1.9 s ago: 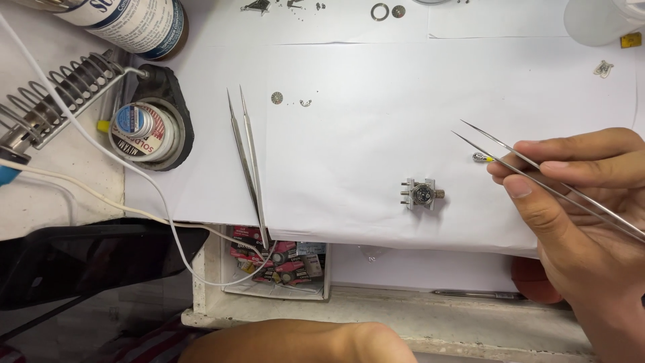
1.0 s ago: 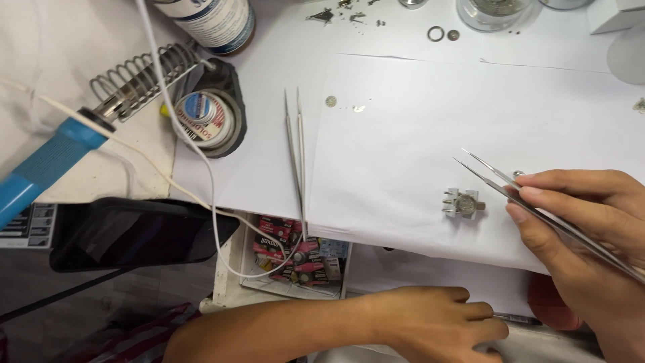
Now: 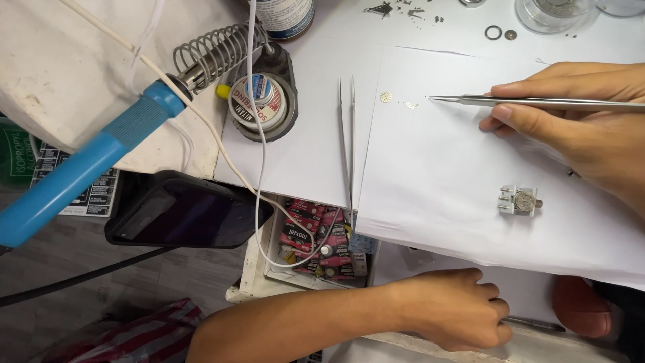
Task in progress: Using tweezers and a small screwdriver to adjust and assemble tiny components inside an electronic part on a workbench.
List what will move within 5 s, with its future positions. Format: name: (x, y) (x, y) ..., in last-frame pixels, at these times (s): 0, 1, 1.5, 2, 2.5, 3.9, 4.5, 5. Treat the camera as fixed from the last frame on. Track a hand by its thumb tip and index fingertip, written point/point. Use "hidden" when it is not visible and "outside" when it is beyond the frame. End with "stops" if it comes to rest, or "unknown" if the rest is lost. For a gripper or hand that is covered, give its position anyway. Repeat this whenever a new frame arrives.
steel tweezers: (544, 102) (542, 102) (540, 101) (544, 100) (545, 100) (627, 289) (621, 288) (621, 290)
left hand: (487, 327)/(477, 323) (481, 315)/(478, 318) (481, 313)/(477, 318) (481, 315)/(479, 316) (480, 313)/(479, 317) (483, 323)/(481, 322) stops
right hand: (495, 110)/(490, 95) (491, 107)/(486, 94) (492, 108)/(489, 95) (488, 103)/(485, 93) (494, 104)/(491, 91) (613, 308)/(600, 248) (612, 319)/(593, 254) (608, 314)/(597, 253)

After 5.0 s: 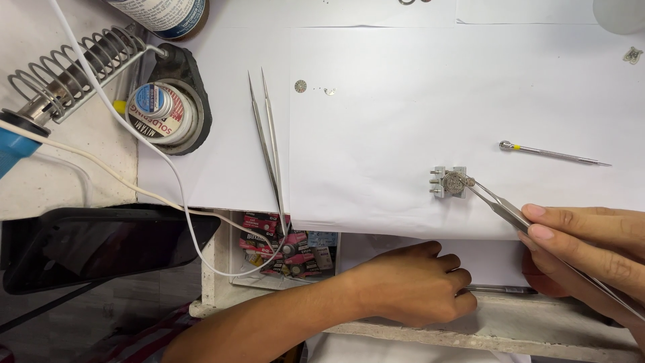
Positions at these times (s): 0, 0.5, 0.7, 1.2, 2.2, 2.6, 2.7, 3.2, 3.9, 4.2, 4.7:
steel tweezers: (559, 255) (564, 241) (583, 213) (565, 237) (560, 239) (560, 239) (560, 240) (551, 254) stops
right hand: (552, 280)/(532, 221) (561, 250)/(565, 230) (596, 238)/(608, 213) (545, 241)/(555, 225) (541, 242)/(547, 224) (544, 246)/(547, 225) (545, 247)/(547, 227) (549, 289)/(531, 231) (538, 284)/(527, 237) (532, 276)/(525, 237) (542, 275)/(534, 234)

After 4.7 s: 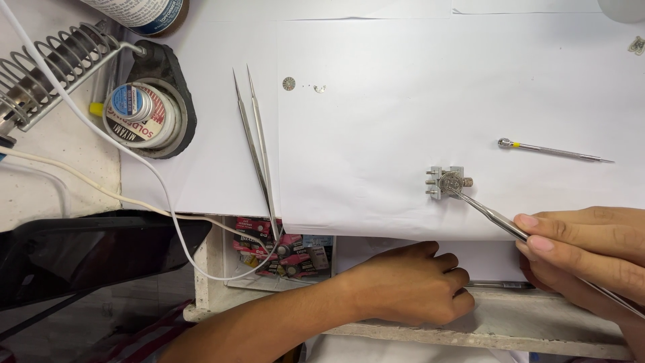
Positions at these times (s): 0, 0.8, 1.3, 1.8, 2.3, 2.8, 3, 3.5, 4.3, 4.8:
right hand: (541, 276)/(534, 235) (536, 261)/(531, 233) (537, 258)/(538, 230) (539, 252)/(538, 231) (539, 256)/(540, 231) (540, 257)/(538, 231) (540, 263)/(537, 230) (537, 254)/(537, 232) stops

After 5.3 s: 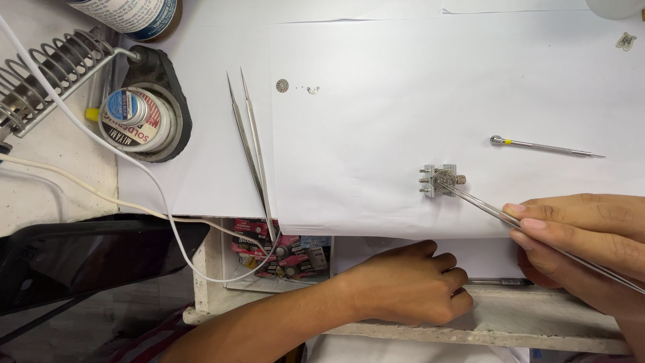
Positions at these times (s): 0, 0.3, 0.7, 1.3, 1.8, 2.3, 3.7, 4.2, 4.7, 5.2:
steel tweezers: (538, 237) (538, 237) (545, 244) (520, 267) (515, 267) (515, 267) (550, 240) stops
right hand: (527, 241)/(525, 222) (529, 241)/(523, 222) (552, 293)/(529, 222) (539, 278)/(493, 252) (532, 273)/(490, 250) (531, 271)/(487, 252) (533, 240)/(528, 227) (531, 238)/(523, 226) (532, 237)/(527, 228) (530, 234)/(522, 217)

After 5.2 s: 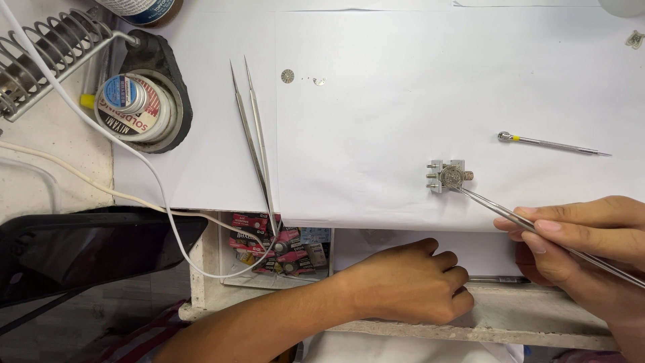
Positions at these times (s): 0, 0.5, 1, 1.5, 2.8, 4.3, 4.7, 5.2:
steel tweezers: (551, 237) (550, 236) (551, 236) (550, 241) (553, 241) outside (587, 108) (578, 112)
small screwdriver with yellow band: hidden hidden hidden hidden hidden (549, 144) (549, 144) (617, 133)
left hand: (440, 285)/(438, 294) (440, 285)/(438, 294) (440, 287)/(440, 294) (442, 286)/(438, 294) (442, 288)/(440, 294) (471, 225)/(470, 160) (451, 203)/(464, 148) (448, 199)/(456, 157)
right hand: (532, 233)/(524, 216) (535, 237)/(531, 222) (533, 233)/(528, 219) (532, 243)/(532, 231) (534, 241)/(534, 229) (625, 130)/outside (566, 121)/(578, 87) (612, 136)/(578, 143)

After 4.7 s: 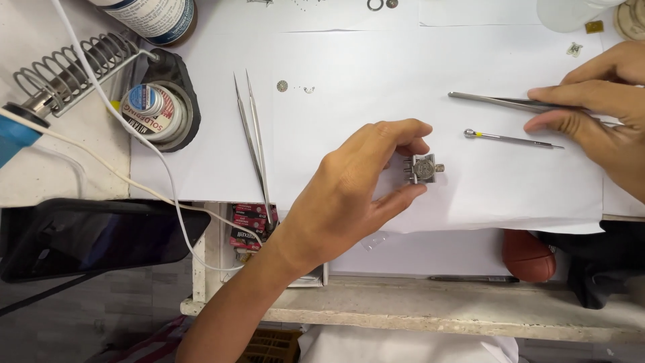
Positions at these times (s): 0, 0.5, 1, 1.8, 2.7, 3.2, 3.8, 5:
steel tweezers: (534, 105) (511, 101) stops
small screwdriver with yellow band: (514, 140) (561, 125) (498, 171) (489, 169) (490, 166) stops
left hand: (421, 187)/(424, 135) (419, 185)/(418, 143) (429, 179)/(411, 144) (424, 172)/(409, 149) (422, 172)/(409, 149) (420, 170)/(409, 149) (421, 172)/(408, 149) (422, 170)/(417, 155)
right hand: (526, 121)/(533, 91) (552, 125)/(528, 134) (469, 174)/(547, 150) (464, 177)/(528, 153) (465, 175)/(526, 148) (461, 175)/(521, 148) (464, 174)/(526, 144) (463, 173)/(526, 142)

